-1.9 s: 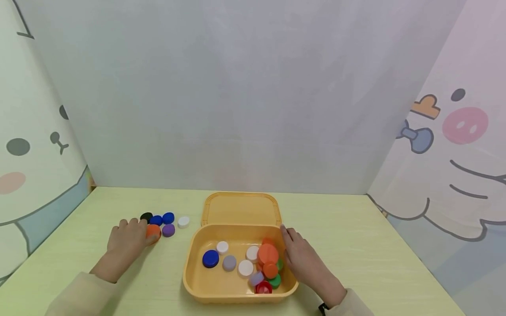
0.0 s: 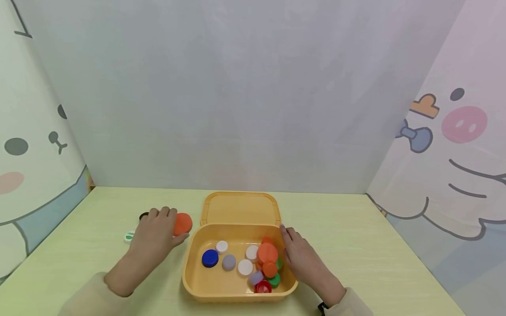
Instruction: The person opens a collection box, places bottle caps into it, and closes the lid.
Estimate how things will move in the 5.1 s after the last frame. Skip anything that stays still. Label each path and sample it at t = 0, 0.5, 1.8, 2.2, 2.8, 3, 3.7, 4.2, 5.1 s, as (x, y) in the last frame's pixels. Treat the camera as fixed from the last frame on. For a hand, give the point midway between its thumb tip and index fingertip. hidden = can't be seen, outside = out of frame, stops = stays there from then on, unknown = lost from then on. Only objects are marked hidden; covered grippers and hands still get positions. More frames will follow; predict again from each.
large orange bottle cap: (183, 224) (207, 239) (218, 259) stops
left hand: (177, 231) (204, 246) (214, 268) (214, 268) (207, 251) (195, 242) (148, 234) (125, 239) (127, 236)

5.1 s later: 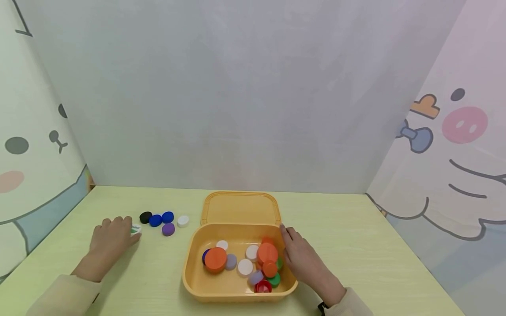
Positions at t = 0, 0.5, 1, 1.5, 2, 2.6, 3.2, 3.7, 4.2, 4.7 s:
white bottle cap with green logo: (135, 230) (158, 225) (190, 230) (217, 251) (230, 270) (234, 274) stops
left hand: (128, 235) (152, 230) (187, 237) (216, 257) (230, 276) (233, 279) (232, 281) (229, 261) (201, 235) (169, 231)

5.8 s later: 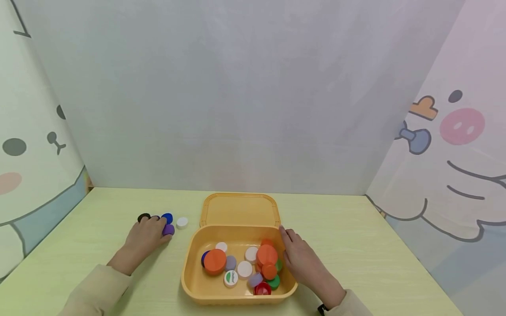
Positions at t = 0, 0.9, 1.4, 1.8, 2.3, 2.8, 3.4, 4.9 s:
purple bottle cap: (168, 230) (179, 223) (198, 220) (220, 229) (235, 244) stops
left hand: (163, 236) (174, 230) (196, 227) (217, 235) (234, 251) (233, 255) (232, 254) (187, 224)

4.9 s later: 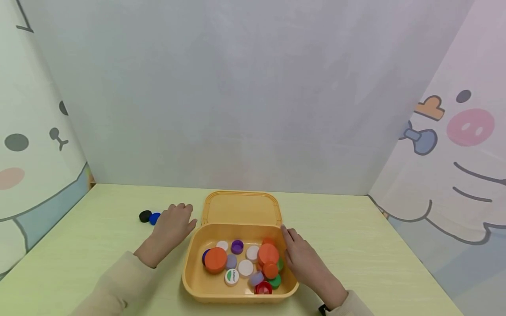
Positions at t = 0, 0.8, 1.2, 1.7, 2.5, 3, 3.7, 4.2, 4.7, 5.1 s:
plain white bottle cap: hidden (185, 219) (185, 220) (185, 218) (210, 216) (236, 242) (240, 255) stops
left hand: (189, 222) (178, 227) (179, 226) (179, 223) (207, 221) (234, 247) (239, 261) (237, 256) (216, 231) (186, 218)

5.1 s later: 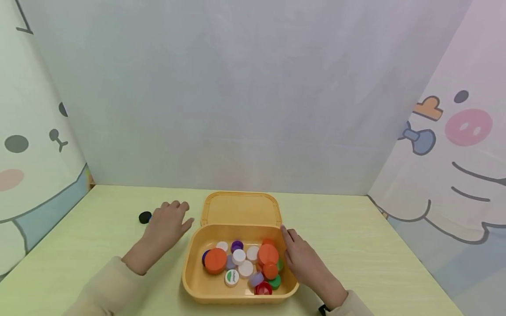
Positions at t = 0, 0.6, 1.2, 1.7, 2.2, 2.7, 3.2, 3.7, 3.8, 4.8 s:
blue bottle cap: (168, 215) (169, 214) (169, 214) (170, 214) (174, 210) (199, 215) (223, 242) (230, 266) (230, 269) (226, 278)
left hand: (186, 219) (162, 219) (162, 218) (162, 219) (168, 214) (195, 220) (221, 247) (232, 273) (231, 274) (227, 282)

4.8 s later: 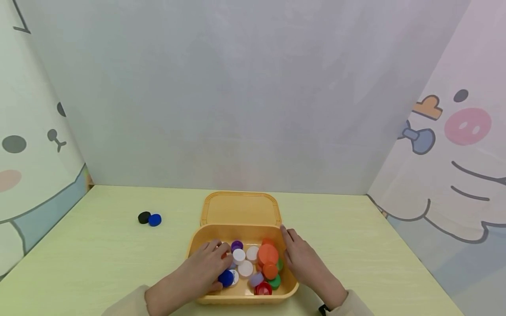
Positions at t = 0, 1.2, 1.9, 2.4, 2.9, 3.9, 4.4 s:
blue bottle cap: (155, 219) hidden (155, 220) (155, 220) (156, 218) (181, 217) (201, 239)
left hand: (227, 283) (182, 228) (147, 223) (149, 223) (149, 223) (175, 223) (197, 244)

